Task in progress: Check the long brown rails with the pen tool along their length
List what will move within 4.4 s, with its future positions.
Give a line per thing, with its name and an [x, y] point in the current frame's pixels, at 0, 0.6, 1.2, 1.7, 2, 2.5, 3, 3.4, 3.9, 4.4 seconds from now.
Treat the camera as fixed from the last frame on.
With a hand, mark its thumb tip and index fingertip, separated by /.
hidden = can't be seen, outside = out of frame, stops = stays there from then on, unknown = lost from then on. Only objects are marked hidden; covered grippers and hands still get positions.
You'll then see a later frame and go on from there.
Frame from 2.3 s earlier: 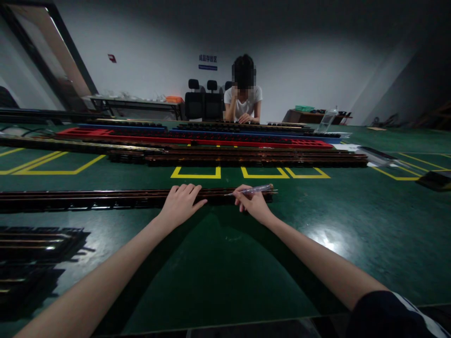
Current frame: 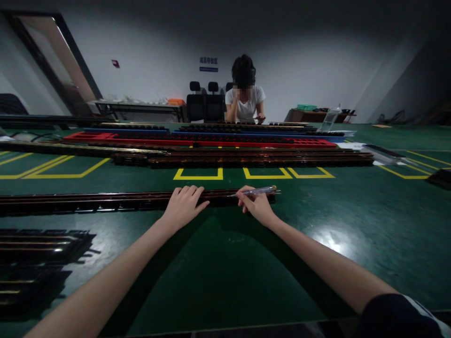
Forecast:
clear pen tool with metal tip: [257, 192] [273, 191] stops
right hand: [236, 193]/[237, 199] [253, 193]/[253, 198] [257, 191]/[257, 197] [254, 192]/[254, 198] stops

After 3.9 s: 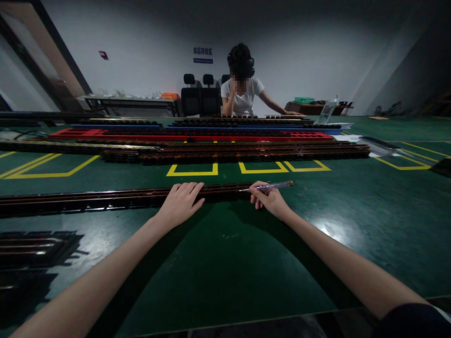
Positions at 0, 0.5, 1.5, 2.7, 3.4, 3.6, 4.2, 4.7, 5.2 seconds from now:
clear pen tool with metal tip: [271, 187] [270, 187] [272, 185] [288, 181] stops
right hand: [248, 189]/[250, 194] [248, 190]/[249, 194] [251, 186]/[253, 194] [268, 180]/[269, 190] stops

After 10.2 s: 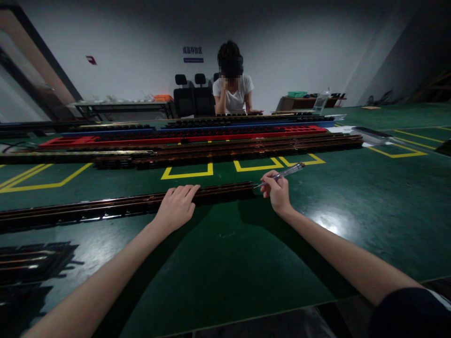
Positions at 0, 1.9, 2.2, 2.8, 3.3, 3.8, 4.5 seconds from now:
clear pen tool with metal tip: [283, 175] hidden [268, 189] [250, 193] [253, 190] [250, 191] [254, 192]
long brown rails in black holder: [121, 207] [119, 207] [119, 207] [114, 207] [115, 206] [126, 205] [137, 204]

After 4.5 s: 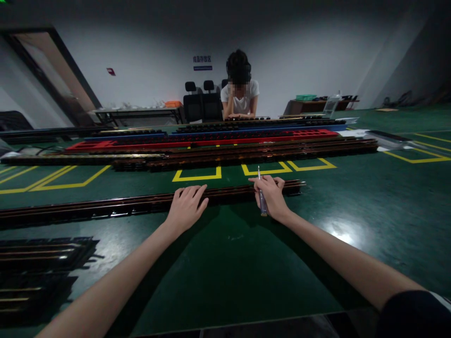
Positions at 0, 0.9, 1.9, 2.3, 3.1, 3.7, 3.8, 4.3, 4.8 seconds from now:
clear pen tool with metal tip: [262, 195] [262, 192] [270, 189] [263, 192] [267, 191] [267, 191] [265, 192] stops
long brown rails in black holder: [151, 204] [161, 202] [170, 201] [171, 200] [192, 198] [206, 197] [206, 197] stops
right hand: [260, 192]/[255, 194] [264, 191]/[257, 191] [269, 192]/[264, 187] [261, 192]/[259, 190] [262, 192]/[262, 189] [267, 196]/[263, 188] [261, 197]/[260, 190] [263, 191]/[257, 193] [259, 196]/[257, 193]

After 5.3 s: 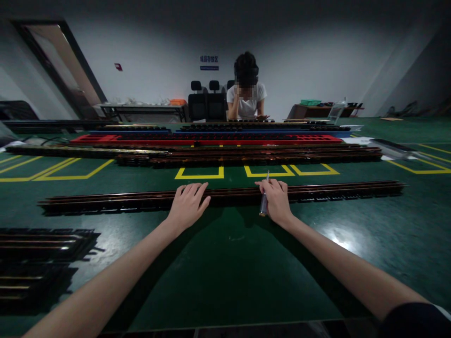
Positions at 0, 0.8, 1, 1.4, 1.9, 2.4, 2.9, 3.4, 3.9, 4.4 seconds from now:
long brown rails in black holder: [224, 197] [240, 196] [246, 195] [246, 195] [265, 196] [270, 195] [283, 196] [293, 195] [294, 196] [302, 196]
right hand: [267, 193]/[260, 195] [268, 191]/[262, 195] [266, 196]/[263, 195] [260, 195]/[260, 195] [265, 198]/[261, 198] [264, 193]/[259, 196] [259, 198]/[260, 196] [270, 196]/[265, 195] [259, 200]/[260, 196] [267, 195]/[260, 198]

